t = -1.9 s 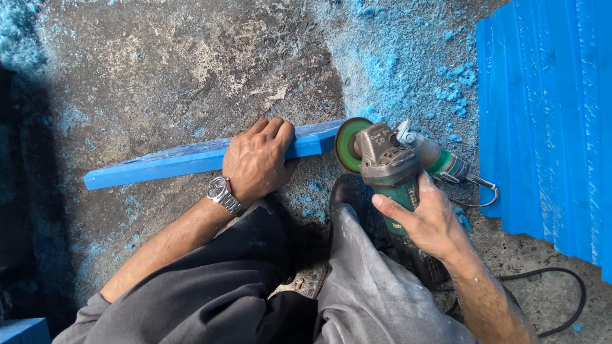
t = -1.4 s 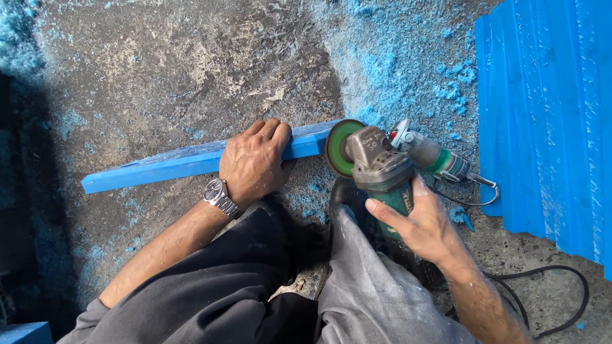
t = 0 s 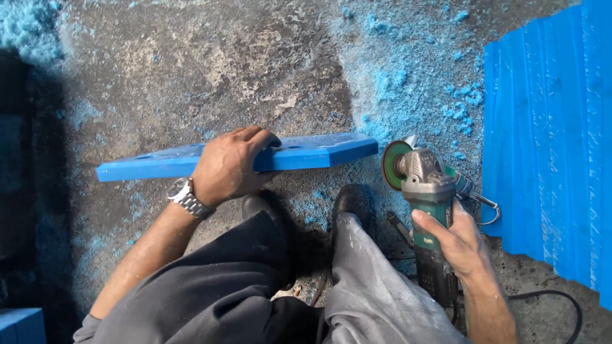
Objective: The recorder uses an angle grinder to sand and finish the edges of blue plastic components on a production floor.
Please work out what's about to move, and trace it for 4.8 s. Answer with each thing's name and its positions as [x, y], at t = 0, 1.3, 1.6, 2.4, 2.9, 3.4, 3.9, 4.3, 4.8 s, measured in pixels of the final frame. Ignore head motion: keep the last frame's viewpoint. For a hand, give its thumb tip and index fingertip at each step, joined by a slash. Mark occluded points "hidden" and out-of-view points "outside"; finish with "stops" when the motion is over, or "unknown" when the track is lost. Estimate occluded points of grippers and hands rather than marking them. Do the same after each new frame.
blue plastic plate with four holes: [239, 157] [257, 120] [305, 94] [256, 136] [249, 151] [246, 148] [251, 142] [249, 141] [257, 144]
green corded angle grinder: [429, 212] [504, 226] [523, 220] [582, 132] [464, 144] [440, 159] [441, 159] [517, 123] [509, 134]
left hand: [275, 173]/[267, 145] [270, 125]/[266, 84] [235, 128]/[209, 93] [224, 170]/[189, 146] [226, 177]/[194, 155] [224, 175]/[193, 156] [227, 167]/[190, 154] [229, 173]/[190, 158] [229, 174]/[191, 160]
right hand: [417, 217]/[422, 202] [495, 226]/[494, 214] [509, 224]/[513, 203] [541, 149]/[578, 119] [425, 175]/[488, 123] [403, 194]/[463, 119] [403, 189]/[466, 116] [467, 153]/[537, 92] [443, 168]/[524, 104]

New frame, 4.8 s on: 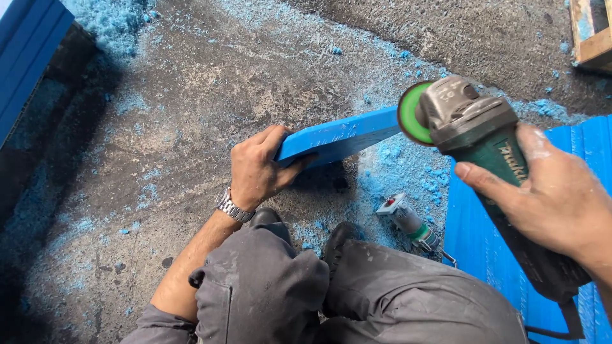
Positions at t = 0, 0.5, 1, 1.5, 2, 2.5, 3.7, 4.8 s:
blue plastic plate with four holes: [339, 141] [334, 141] [331, 141] [332, 140] [325, 143] [324, 140] [346, 138] [343, 109]
green corded angle grinder: [492, 162] [448, 160] [453, 163] [449, 163] [419, 168] [414, 173] [504, 167] [487, 222]
left hand: [310, 158]/[288, 140] [305, 158]/[290, 137] [301, 159]/[287, 136] [302, 157]/[286, 136] [303, 155]/[286, 137] [305, 154]/[286, 135] [308, 157]/[289, 136] [335, 93]/[326, 56]
right hand: [458, 174]/[498, 152] [409, 179]/[443, 143] [412, 182]/[448, 145] [411, 178]/[454, 145] [393, 184]/[434, 142] [388, 191]/[425, 145] [481, 173]/[507, 159] [483, 223]/[486, 212]

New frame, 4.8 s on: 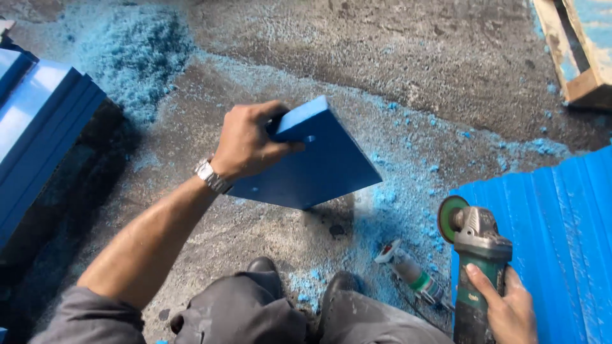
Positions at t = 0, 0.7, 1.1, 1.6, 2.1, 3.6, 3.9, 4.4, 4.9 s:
blue plastic plate with four holes: [311, 164] [269, 196] [298, 194] [311, 183] [306, 188] [317, 182] [319, 181] [319, 181] [314, 185]
green corded angle grinder: [479, 269] [457, 255] [422, 240] [381, 209] [345, 207] [298, 217] [278, 221] [286, 219] [363, 202]
left hand: [302, 151]/[293, 122] [199, 224]/[189, 213] [227, 229]/[220, 218] [253, 217]/[244, 204] [258, 223]/[250, 209] [262, 224]/[256, 210] [264, 224]/[257, 206] [263, 223]/[257, 209] [261, 225]/[254, 211]
right hand: [473, 271]/[479, 259] [450, 256]/[461, 244] [411, 241]/[426, 228] [365, 213]/[382, 198] [330, 216]/[347, 190] [284, 231]/[296, 187] [268, 238]/[277, 193] [272, 237]/[283, 192] [346, 216]/[362, 187]

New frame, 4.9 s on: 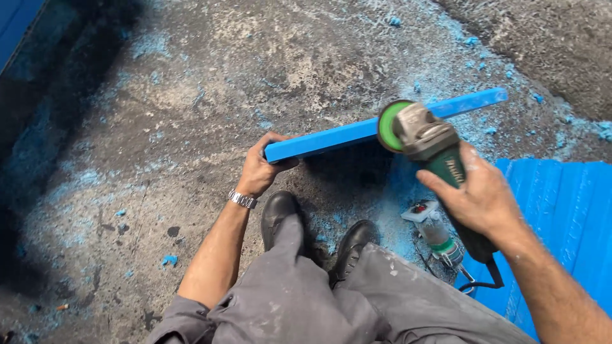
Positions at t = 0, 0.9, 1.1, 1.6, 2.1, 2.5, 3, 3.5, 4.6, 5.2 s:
green corded angle grinder: [445, 167] [506, 155] [471, 166] [489, 158] [476, 161] [478, 154] [524, 154] [534, 141] [513, 149] [535, 148]
left hand: [297, 163]/[291, 146] [288, 167]/[282, 154] [289, 171]/[282, 155] [286, 165]/[280, 153] [287, 167]/[279, 152] [288, 168]/[281, 154] [285, 172]/[278, 157] stops
right hand: [419, 180]/[444, 148] [476, 162]/[505, 141] [454, 171]/[483, 141] [458, 165]/[491, 143] [449, 169]/[478, 144] [452, 163]/[483, 138] [501, 155]/[529, 141] [507, 145]/[539, 133] [490, 153]/[519, 136] [518, 147]/[538, 142]

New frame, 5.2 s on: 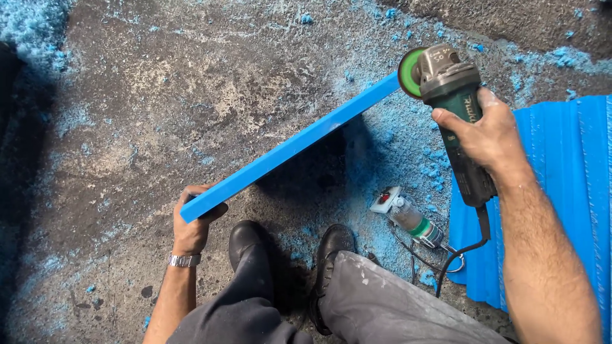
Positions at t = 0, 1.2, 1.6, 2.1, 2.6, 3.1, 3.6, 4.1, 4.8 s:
blue plastic plate with four holes: [301, 140] [306, 132] [317, 128] [291, 113] [221, 142] [78, 160] [151, 152] [166, 150] [166, 150]
green corded angle grinder: [456, 111] [452, 187] [434, 222] [456, 232] [459, 232] [439, 225] [412, 219] [399, 182] [405, 184]
left hand: [223, 208]/[212, 198] [277, 169]/[256, 147] [328, 119]/[319, 101] [230, 147]/[201, 123] [182, 155]/[159, 127] [75, 145]/[39, 138] [202, 123]/[200, 114] [362, 262]/[360, 232] [381, 254]/[377, 239]
right hand: [437, 116]/[460, 103] [447, 182]/[453, 171] [436, 217]/[436, 207] [453, 231]/[453, 214] [456, 232]/[456, 211] [436, 221]/[439, 207] [406, 216]/[411, 200] [406, 172]/[392, 170] [416, 178]/[391, 179]

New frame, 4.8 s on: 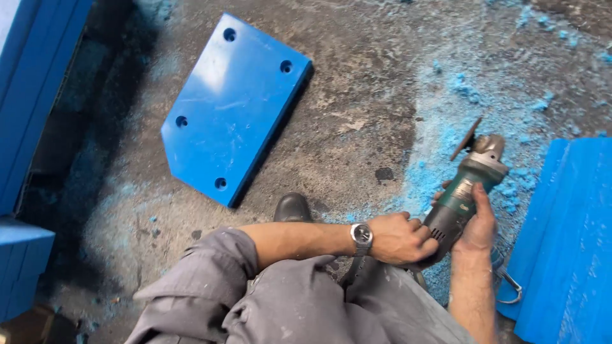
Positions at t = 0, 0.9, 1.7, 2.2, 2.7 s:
green corded angle grinder: [466, 191] [457, 261] [480, 319] outside outside
left hand: [420, 257]/[419, 241] [405, 285]/[406, 248] [387, 244]/[386, 213] [356, 233]/[349, 206] [339, 214]/[328, 194]
right hand: [481, 187]/[450, 183] [448, 261]/[439, 243] [470, 320]/[473, 296] outside/[473, 343] outside/[476, 328]

